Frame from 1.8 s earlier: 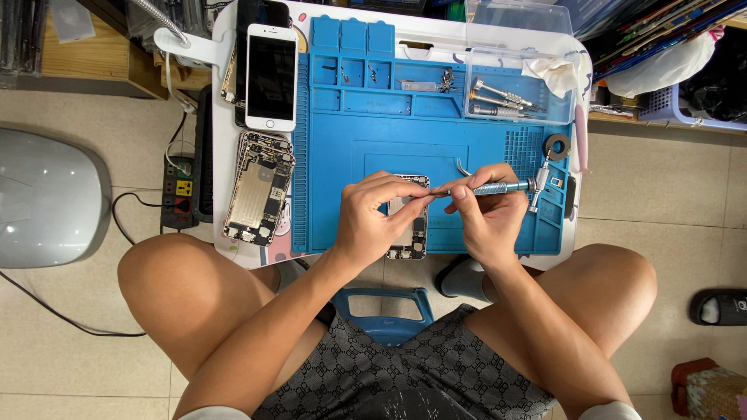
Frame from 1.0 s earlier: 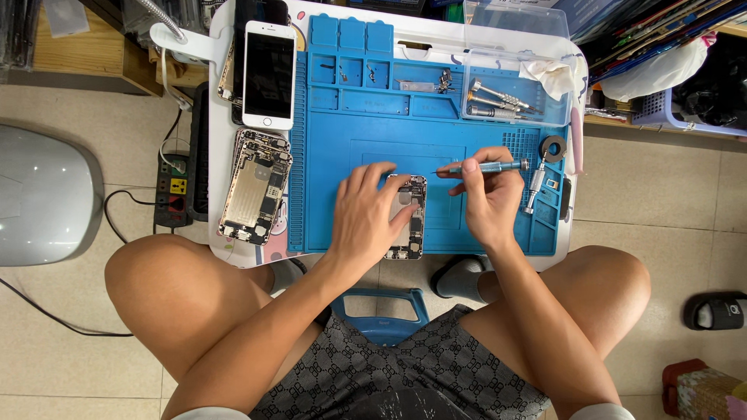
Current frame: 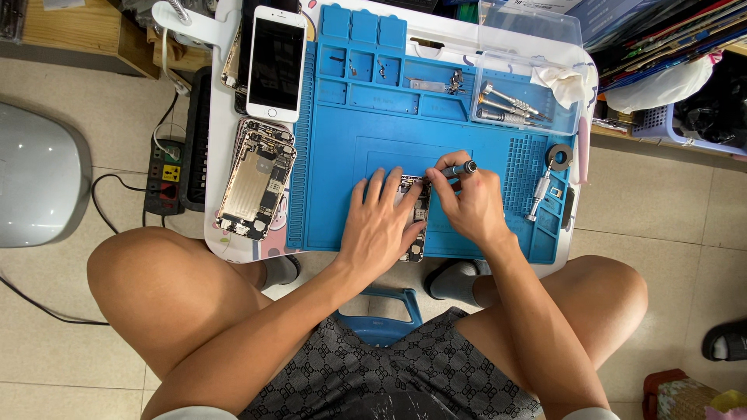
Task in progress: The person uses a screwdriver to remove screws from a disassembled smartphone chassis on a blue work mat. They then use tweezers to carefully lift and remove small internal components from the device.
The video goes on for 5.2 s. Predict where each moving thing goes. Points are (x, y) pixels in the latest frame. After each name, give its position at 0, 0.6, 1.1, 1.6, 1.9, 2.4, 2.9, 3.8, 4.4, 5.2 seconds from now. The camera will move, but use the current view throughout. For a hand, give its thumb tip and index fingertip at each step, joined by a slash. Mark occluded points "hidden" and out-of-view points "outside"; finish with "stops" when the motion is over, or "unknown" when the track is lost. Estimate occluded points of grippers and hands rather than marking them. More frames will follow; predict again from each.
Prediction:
blue precision screwdriver: (455, 170) (453, 170) (450, 173) (452, 173) (466, 165) (477, 169) (477, 173) (474, 178) (468, 178) (467, 176)
left hand: (424, 224)/(418, 189) (422, 225)/(416, 189) (422, 224)/(417, 187) (423, 224)/(417, 189) (424, 224)/(417, 187) (427, 199)/(417, 180) (421, 189)/(426, 185) (423, 183)/(422, 183) stops
right hand: (430, 168)/(439, 172) (429, 170)/(438, 172) (428, 174)/(436, 175) (429, 173)/(437, 173) (439, 162)/(446, 169) (463, 162)/(456, 166) (463, 168)/(456, 175) (453, 172)/(456, 177) (445, 174)/(449, 177) (447, 172)/(449, 176)

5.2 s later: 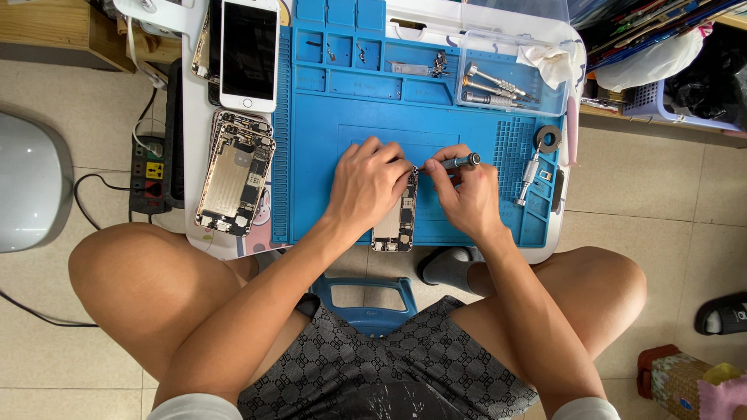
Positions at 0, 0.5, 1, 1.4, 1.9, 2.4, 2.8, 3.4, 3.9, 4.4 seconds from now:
blue precision screwdriver: (453, 163) (450, 161) (448, 163) (445, 163) (441, 162) (440, 161) (436, 166) (434, 166) (432, 169) (427, 166)
left hand: (407, 169)/(407, 170) (407, 171)/(406, 174) (406, 170)/(406, 173) (406, 171)/(406, 173) (406, 171)/(405, 174) (400, 181)/(405, 178) (396, 185)/(407, 175) (395, 187)/(407, 175) (403, 189)/(406, 176) (405, 190)/(407, 177)
right hand: (431, 161)/(435, 165) (429, 160)/(434, 163) (426, 162)/(432, 166) (423, 161)/(430, 166) (418, 161)/(424, 165) (417, 161)/(437, 139) (432, 150)/(432, 148) (436, 153)/(432, 153) (435, 164)/(431, 159) (428, 162)/(426, 155)

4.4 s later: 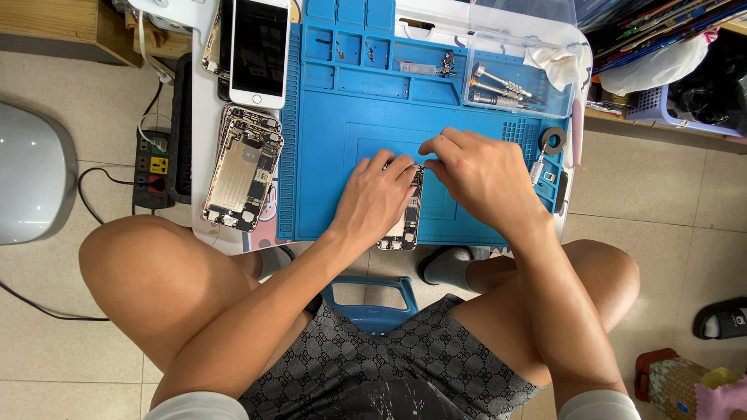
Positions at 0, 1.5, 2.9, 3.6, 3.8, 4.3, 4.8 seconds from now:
right hand: (436, 161)/(433, 154) (437, 154)/(437, 146) (443, 151)/(443, 149) (444, 152)/(440, 150) (440, 150)/(436, 144) (443, 153)/(440, 149) (446, 150)/(445, 153)

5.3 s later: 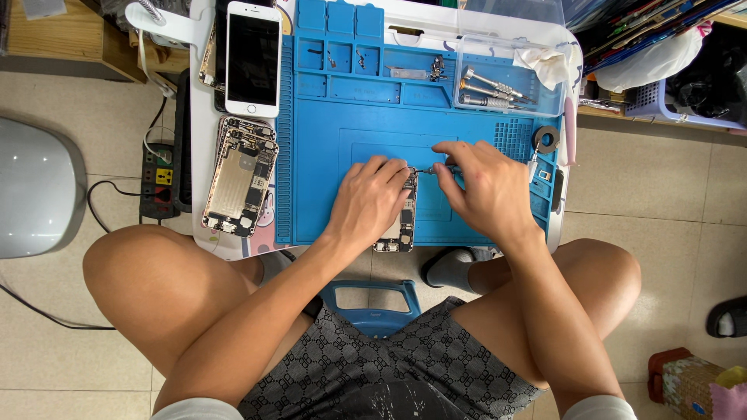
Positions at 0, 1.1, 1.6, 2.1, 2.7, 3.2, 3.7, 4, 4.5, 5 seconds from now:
blue precision screwdriver: (444, 169) (539, 178) (505, 167) (480, 167) (485, 183) (504, 176) (547, 160) (559, 177) (550, 183) (548, 183)
opened smartphone chassis: (394, 210) (396, 209) (389, 198) (371, 175) stops
left hand: (406, 191)/(408, 177) (402, 195)/(414, 179) (412, 231)/(418, 177) (374, 208)/(389, 178) (392, 191)/(402, 168) (392, 194)/(403, 179) (394, 193)/(408, 183) stops
right hand: (439, 163)/(440, 151) (536, 171)/(539, 161) (525, 155)/(507, 140) (474, 160)/(494, 153) (474, 166)/(487, 169) (489, 151)/(498, 148) (540, 148)/(549, 134) (571, 177)/(563, 161) (559, 178)/(545, 167) (566, 174)/(555, 165)

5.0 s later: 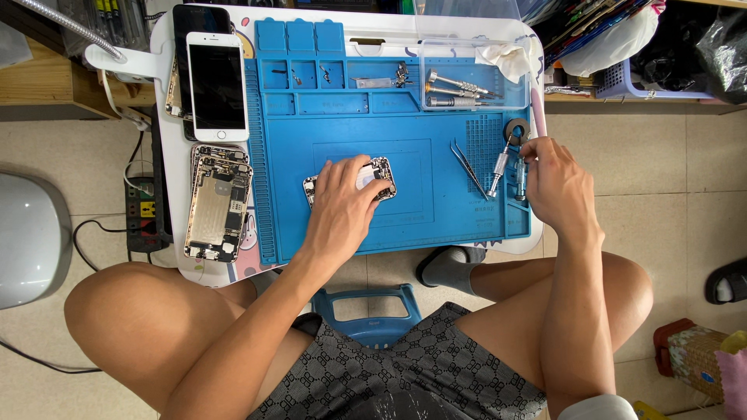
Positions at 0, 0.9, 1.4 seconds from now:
curved metal tweezers: (469, 170) (439, 182) (425, 194)
right hand: (537, 165)/(525, 157) (437, 172)/(430, 172) (414, 189)/(411, 195)

